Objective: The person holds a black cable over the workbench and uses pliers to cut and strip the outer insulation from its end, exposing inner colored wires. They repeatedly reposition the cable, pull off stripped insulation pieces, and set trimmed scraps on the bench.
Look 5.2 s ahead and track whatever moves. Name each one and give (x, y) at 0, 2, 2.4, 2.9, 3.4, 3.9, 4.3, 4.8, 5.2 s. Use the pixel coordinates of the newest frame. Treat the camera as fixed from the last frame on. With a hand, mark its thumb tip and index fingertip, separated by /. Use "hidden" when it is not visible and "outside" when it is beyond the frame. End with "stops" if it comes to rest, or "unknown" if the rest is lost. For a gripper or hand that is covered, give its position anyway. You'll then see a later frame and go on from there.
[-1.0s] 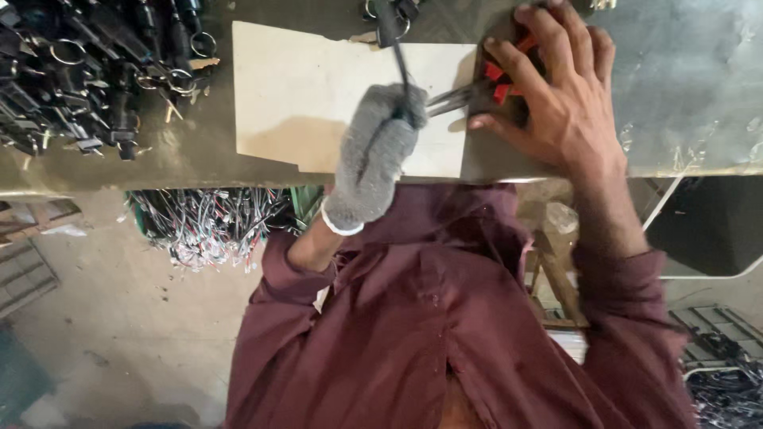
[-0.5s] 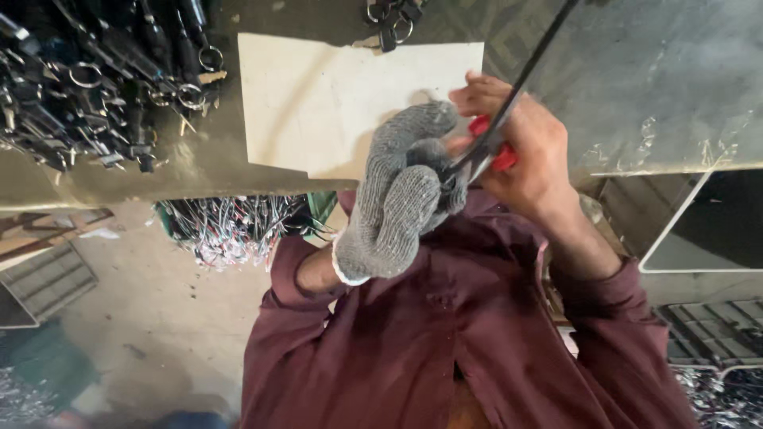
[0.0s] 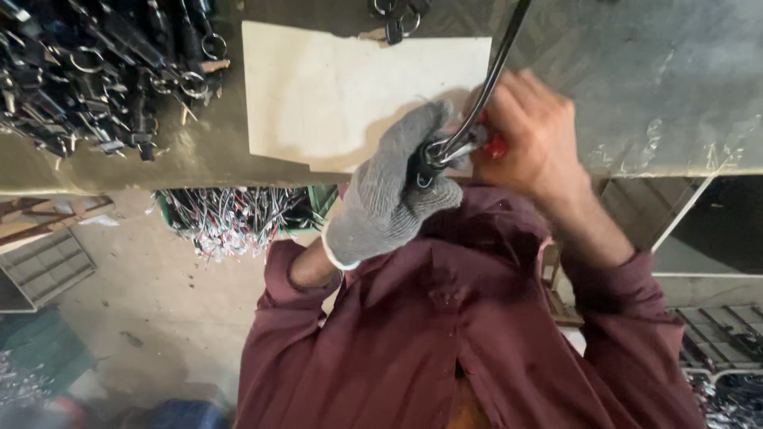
red-handled needle-nose pliers: (486, 141) (514, 54) stops
black cable with key switch: hidden hidden (563, 67) (426, 156) (609, 280) (427, 72) (356, 170) (353, 152) (372, 129)
left hand: (458, 192)/(434, 113) (435, 137)/(404, 66) (463, 179)/(458, 134) (402, 154)/(411, 134) (555, 289)/(569, 278) (429, 131)/(447, 105) (443, 162)/(431, 142) (464, 155)/(447, 133) (458, 161)/(464, 127)

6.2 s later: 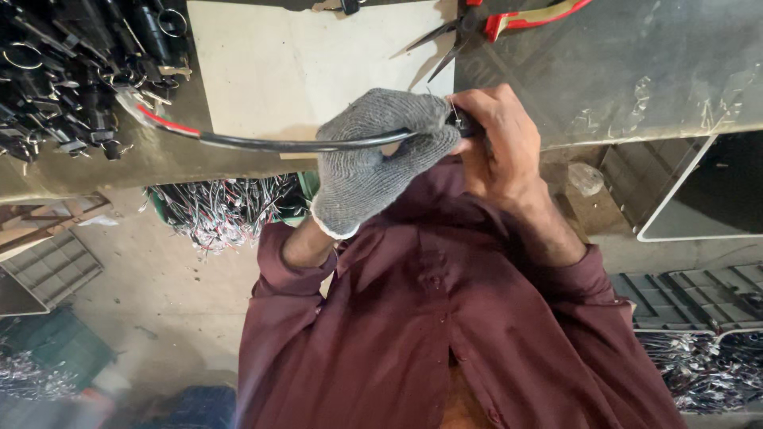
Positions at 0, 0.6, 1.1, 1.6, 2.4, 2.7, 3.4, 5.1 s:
red-handled needle-nose pliers: (482, 17) (482, 17) (482, 17) (482, 17) (460, 120) (459, 103) (459, 133) (458, 45)
black cable with key switch: (316, 145) (308, 92) (294, 206) (306, 32) (474, 70) (445, 54) (475, 69) hidden
left hand: (449, 144)/(430, 119) (446, 160)/(434, 136) (422, 188)/(423, 161) (345, 91)/(359, 53) (401, 148)/(404, 93) (418, 169)/(383, 79) (400, 141)/(391, 99) (378, 82)/(321, 4)
right hand: (444, 140)/(460, 97) (455, 141)/(440, 138) (429, 181)/(407, 181) (424, 111)/outside (427, 108)/(459, 91) (447, 101)/(464, 73) (447, 129)/(475, 119) outside

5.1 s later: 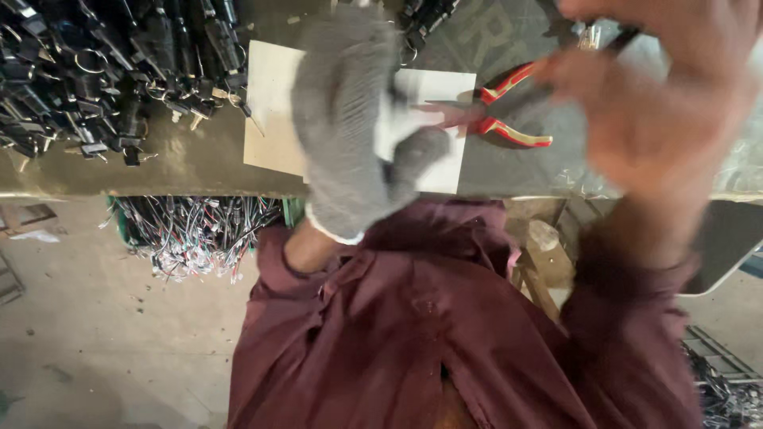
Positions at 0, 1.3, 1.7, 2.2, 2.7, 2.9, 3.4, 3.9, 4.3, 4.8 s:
black cable with key switch: (560, 81) (584, 267) (549, 209) (376, 104) (337, 184) (344, 206) (328, 209) (352, 136) (341, 127) (383, 117)
left hand: (434, 131)/(406, 75) (530, 314)/(540, 256) (485, 224)/(485, 218) (432, 137)/(427, 104) (403, 194)/(410, 162) (410, 219)/(406, 198) (442, 204)/(434, 184) (448, 187)/(449, 157) (431, 199)/(441, 163) (433, 187)/(436, 175)
right hand: (576, 55)/(614, 16) (700, 339)/(659, 306) (761, 168)/(712, 187) (454, 173)/(448, 160) (438, 185)/(477, 142) (439, 192)/(469, 152) (450, 195)/(448, 160) (450, 186)/(446, 159) (446, 182)/(432, 177) (433, 196)/(410, 176)

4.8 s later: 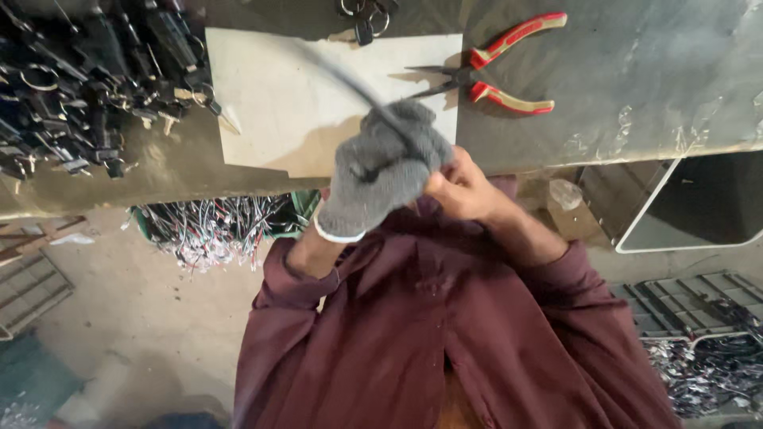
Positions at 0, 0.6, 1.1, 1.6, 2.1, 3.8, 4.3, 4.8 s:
red-handled needle-nose pliers: (475, 75) (499, 72) (474, 153) (468, 148) (464, 152) (482, 66) stops
black cable with key switch: (364, 95) (483, 118) (519, 120) (473, 92) (481, 95) hidden hidden hidden
left hand: (425, 172)/(427, 158) (429, 153)/(434, 127) (461, 207)/(440, 113) (448, 183)/(421, 109) (409, 152)/(413, 116) unknown
right hand: (431, 178)/(405, 156) (505, 105)/(529, 67) (440, 151)/(469, 121) (457, 152)/(479, 123) (447, 154)/(470, 136) unknown

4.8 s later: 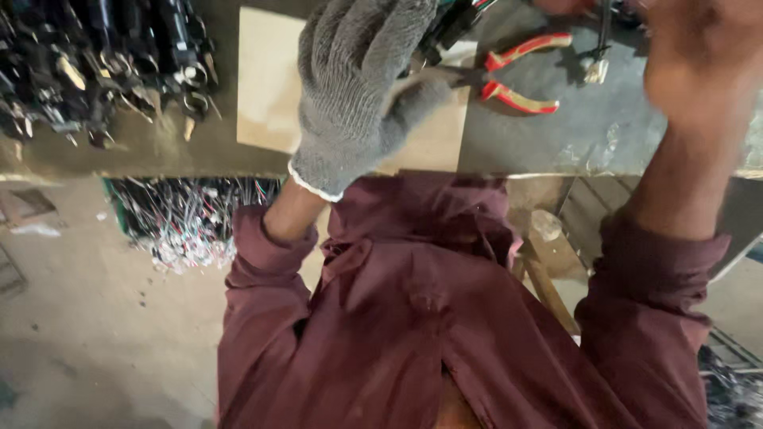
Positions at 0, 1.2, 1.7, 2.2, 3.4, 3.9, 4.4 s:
black cable with key switch: hidden (389, 180) (570, 257) (436, 82) (350, 103) (322, 143) (310, 125)
left hand: (438, 82)/(418, 3) (368, 157)/(375, 129) (528, 271)/(543, 245) (437, 152)/(452, 128) (464, 165)/(456, 118) (438, 188)/(442, 160) (433, 178)/(439, 170)
right hand: (654, 25)/outside (418, 198)/(436, 190) (658, 295)/(619, 233) (510, 98)/(526, 68) (472, 159)/(460, 130) (459, 169)/(442, 156) (440, 183)/(416, 160)

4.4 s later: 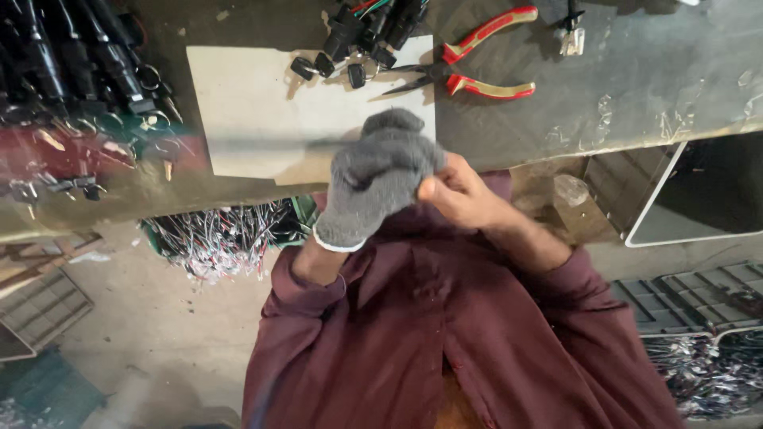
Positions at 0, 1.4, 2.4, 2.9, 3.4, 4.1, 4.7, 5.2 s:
red-handled needle-nose pliers: (449, 70) (461, 133) (459, 151) (448, 130) (466, 85) stops
black cable with key switch: (280, 145) (442, 115) (489, 104) (473, 86) hidden hidden hidden hidden
black cable with key switch: hidden hidden hidden hidden hidden (410, 260) (481, 196) (529, 133)
left hand: (409, 179)/(414, 169) (430, 195)/(408, 125) (427, 178)/(413, 118) (410, 164)/(391, 99) (321, 106)/(270, 40) (382, 146)/(380, 113) (464, 205)/(470, 202) (435, 213)/(466, 184)
right hand: (423, 179)/(398, 158) (449, 142)/(464, 116) (443, 158)/(463, 137) (431, 131)/(445, 106) unknown

